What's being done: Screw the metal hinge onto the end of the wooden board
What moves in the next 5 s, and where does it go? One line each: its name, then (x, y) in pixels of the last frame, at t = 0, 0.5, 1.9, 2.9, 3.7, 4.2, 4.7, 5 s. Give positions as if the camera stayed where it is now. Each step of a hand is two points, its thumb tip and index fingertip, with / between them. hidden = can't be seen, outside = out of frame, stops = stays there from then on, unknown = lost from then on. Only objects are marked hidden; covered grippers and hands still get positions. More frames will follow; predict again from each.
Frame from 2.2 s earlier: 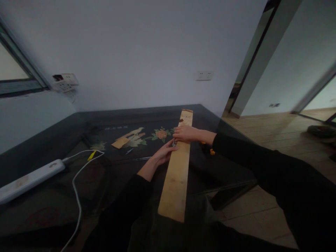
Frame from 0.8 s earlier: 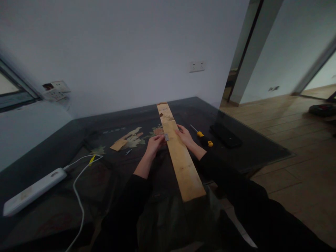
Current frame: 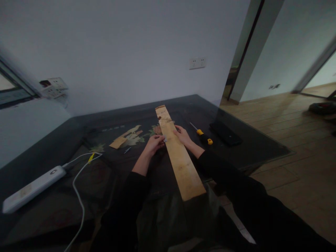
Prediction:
left hand: (166, 135)/(163, 137) (166, 136)/(163, 141) (164, 133)/(161, 138) (167, 133)/(167, 137) (167, 134)/(166, 138) (166, 135)/(166, 140) (167, 137)/(166, 142) (167, 137)/(166, 144)
right hand: (173, 131)/(173, 126) (174, 132)/(173, 127) (173, 132)/(173, 126) (176, 128)/(177, 123) (176, 129)/(176, 123) (175, 130)/(175, 125) (175, 131)/(175, 129) (176, 131)/(176, 133)

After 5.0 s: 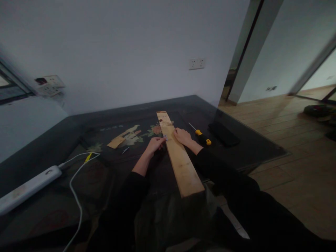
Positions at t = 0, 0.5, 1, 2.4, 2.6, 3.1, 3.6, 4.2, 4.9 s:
yellow and black screwdriver: (202, 136) (200, 135) (199, 133) (187, 121) (187, 121) (183, 120) (166, 116) stops
left hand: (166, 137)/(165, 144) (167, 138)/(165, 144) (167, 140)/(165, 144) (167, 140)/(165, 133) stops
right hand: (175, 131)/(175, 134) (190, 133)/(191, 127) (199, 136)/(198, 127) (191, 111)/(193, 114) (191, 111)/(193, 114) (184, 108)/(186, 108) (160, 111)/(161, 106) (162, 113)/(161, 107) (160, 115)/(161, 109)

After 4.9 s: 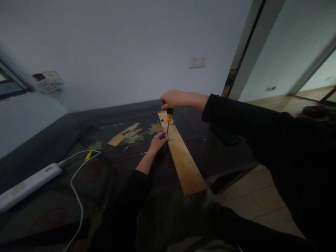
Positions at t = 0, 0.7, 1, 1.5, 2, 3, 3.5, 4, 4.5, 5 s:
right hand: (163, 112)/(164, 106) (166, 116)/(163, 110) (162, 112)/(163, 107) (163, 115)/(162, 108) (162, 116)/(162, 108) (164, 114)/(160, 108) (162, 114)/(162, 108) (160, 111)/(160, 106) (161, 115)/(156, 109) (163, 114)/(158, 108)

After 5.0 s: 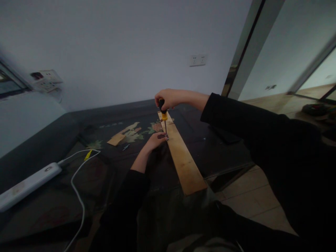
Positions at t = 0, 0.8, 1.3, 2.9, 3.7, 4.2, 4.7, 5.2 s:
yellow and black screwdriver: (164, 113) (189, 116) (192, 123) (191, 128) stops
right hand: (163, 113)/(157, 107) (193, 115)/(197, 113) (194, 124)/(192, 122) (170, 132)/(168, 130) (170, 134)/(168, 132) (171, 134)/(168, 132) (166, 133)/(168, 133) (163, 133)/(167, 132)

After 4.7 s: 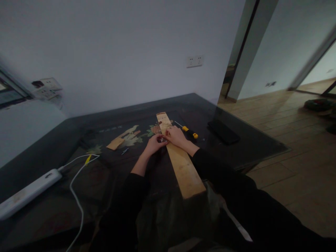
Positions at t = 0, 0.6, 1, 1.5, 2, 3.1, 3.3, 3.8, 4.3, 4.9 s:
right hand: (163, 136)/(166, 136) (161, 136)/(165, 135) (161, 136)/(164, 135) (161, 137)/(162, 134) (163, 136)/(161, 135) (162, 136)/(161, 135) (163, 137)/(159, 136) (163, 137)/(159, 136) (163, 137)/(159, 136) (167, 132)/(163, 131)

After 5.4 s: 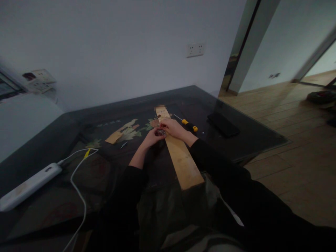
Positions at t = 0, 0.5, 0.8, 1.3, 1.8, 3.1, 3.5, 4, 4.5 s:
small metal hinge: (163, 133) (163, 133) (164, 134) (162, 134) (161, 134) (160, 133) (163, 133) (133, 135) (112, 150)
left hand: (166, 137)/(164, 131) (167, 137)/(165, 131) (165, 137)/(164, 132) (161, 131)/(161, 131) (163, 132)/(161, 132) (163, 133)/(160, 132) (163, 133)/(161, 130) (134, 137)/(136, 134) (113, 148)/(113, 149)
right hand: (164, 127)/(160, 129) (165, 124)/(162, 123) (166, 126)/(165, 122) (160, 137)/(167, 134) (162, 136)/(160, 133) (162, 133)/(157, 132) (168, 126)/(163, 125) (168, 127)/(162, 128) (125, 147)/(122, 148)

